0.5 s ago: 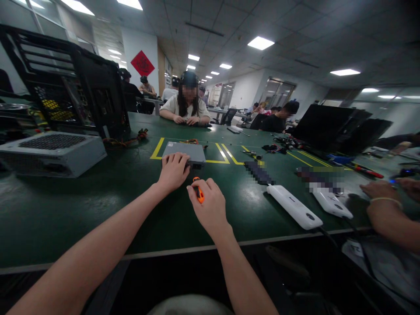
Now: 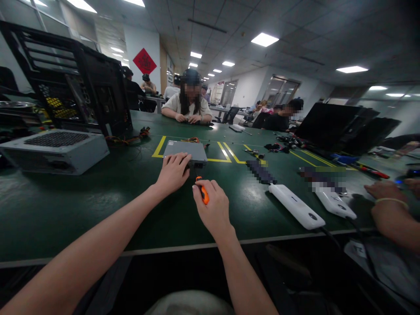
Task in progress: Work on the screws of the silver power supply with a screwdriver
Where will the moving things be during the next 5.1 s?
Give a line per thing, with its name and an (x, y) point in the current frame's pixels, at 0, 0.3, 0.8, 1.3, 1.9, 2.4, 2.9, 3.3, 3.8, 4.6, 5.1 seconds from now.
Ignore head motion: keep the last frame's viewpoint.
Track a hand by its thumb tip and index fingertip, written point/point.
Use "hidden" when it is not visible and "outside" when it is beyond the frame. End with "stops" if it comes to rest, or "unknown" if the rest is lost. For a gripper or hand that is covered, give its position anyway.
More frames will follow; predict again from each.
orange and black screwdriver: (201, 190) (202, 190) (200, 189) (203, 188) (203, 189) (202, 190) (202, 189) (202, 188) (204, 184) (201, 181) (200, 185)
right hand: (197, 188)/(197, 186) (199, 191)/(198, 188) (198, 191)/(197, 188) (200, 188)/(200, 185) (200, 189)/(200, 187) (199, 190)/(197, 189) (197, 188)/(197, 186) (199, 188)/(197, 186) (200, 185)/(204, 179) (198, 183)/(196, 175) (201, 190)/(196, 183)

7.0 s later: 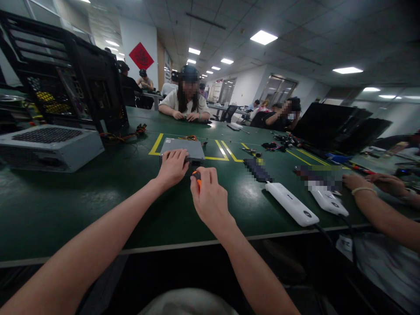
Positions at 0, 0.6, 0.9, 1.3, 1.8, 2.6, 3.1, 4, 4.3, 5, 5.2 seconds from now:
right hand: (193, 181)/(194, 174) (198, 187)/(194, 178) (198, 186)/(193, 177) (198, 185)/(195, 176) (201, 188)/(196, 180) (199, 188)/(196, 178) (198, 188)/(196, 177) (201, 184)/(201, 177) (198, 186)/(198, 178) (197, 183)/(198, 175) (199, 182)/(196, 173)

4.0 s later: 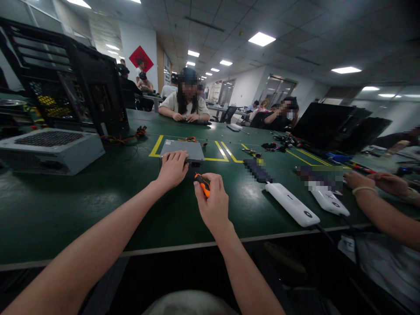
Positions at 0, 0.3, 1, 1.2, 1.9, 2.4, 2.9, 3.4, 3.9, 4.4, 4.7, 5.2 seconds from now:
orange and black screwdriver: (202, 185) (201, 184) (200, 179) (199, 179) (199, 175) (202, 178) (202, 178) (202, 182) (203, 182) (201, 183) (201, 185) (199, 186)
right hand: (201, 185)/(201, 178) (199, 187)/(198, 180) (197, 184)/(198, 176) (199, 184)/(196, 174) (197, 176)/(195, 173) (200, 179)/(199, 172) (199, 181)/(199, 172) (199, 179)/(200, 173) (199, 182)/(197, 175) (197, 185)/(196, 178) (197, 183)/(198, 175) (196, 186)/(195, 179)

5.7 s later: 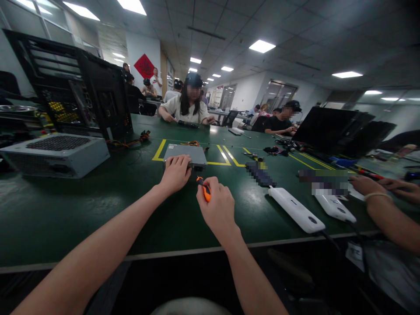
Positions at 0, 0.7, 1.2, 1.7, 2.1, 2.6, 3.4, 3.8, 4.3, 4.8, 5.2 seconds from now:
orange and black screwdriver: (204, 189) (203, 180) (203, 183) (199, 180) (200, 178) (202, 183) (205, 184) stops
right hand: (202, 187)/(203, 186) (201, 183)/(199, 177) (200, 185)/(198, 181) (198, 182)/(194, 179) (197, 180)/(195, 179) (200, 183)/(198, 180) (205, 187)/(204, 178) (203, 188)/(202, 178) (201, 187)/(198, 178) (203, 185)/(200, 175) (203, 181)/(203, 172)

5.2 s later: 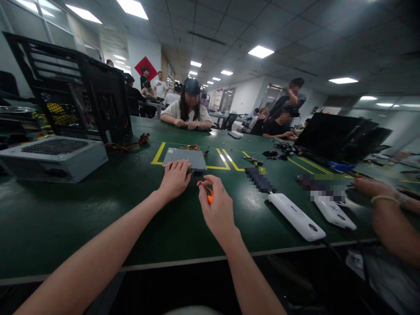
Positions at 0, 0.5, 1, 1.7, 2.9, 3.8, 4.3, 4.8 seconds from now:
orange and black screwdriver: (206, 192) (206, 193) (204, 193) (206, 197) (202, 201) stops
right hand: (203, 189)/(203, 179) (205, 190)/(208, 186) (199, 193)/(201, 190) (202, 196)/(202, 195) (198, 201)/(199, 195) (199, 203)/(196, 199) (196, 203)/(196, 198) (196, 201)/(199, 195)

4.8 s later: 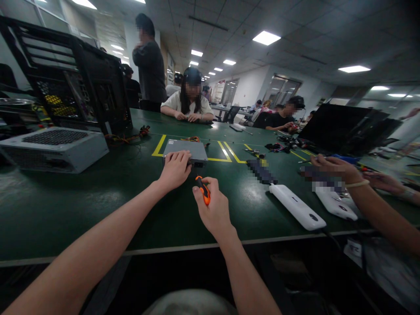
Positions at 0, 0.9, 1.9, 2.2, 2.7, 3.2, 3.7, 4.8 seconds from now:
left hand: (190, 165)/(192, 157) (190, 165)/(192, 157) (190, 165)/(191, 157) (189, 165)/(191, 157) (190, 165)/(191, 157) (190, 166)/(196, 156) (192, 169)/(197, 170) (187, 166)/(193, 156)

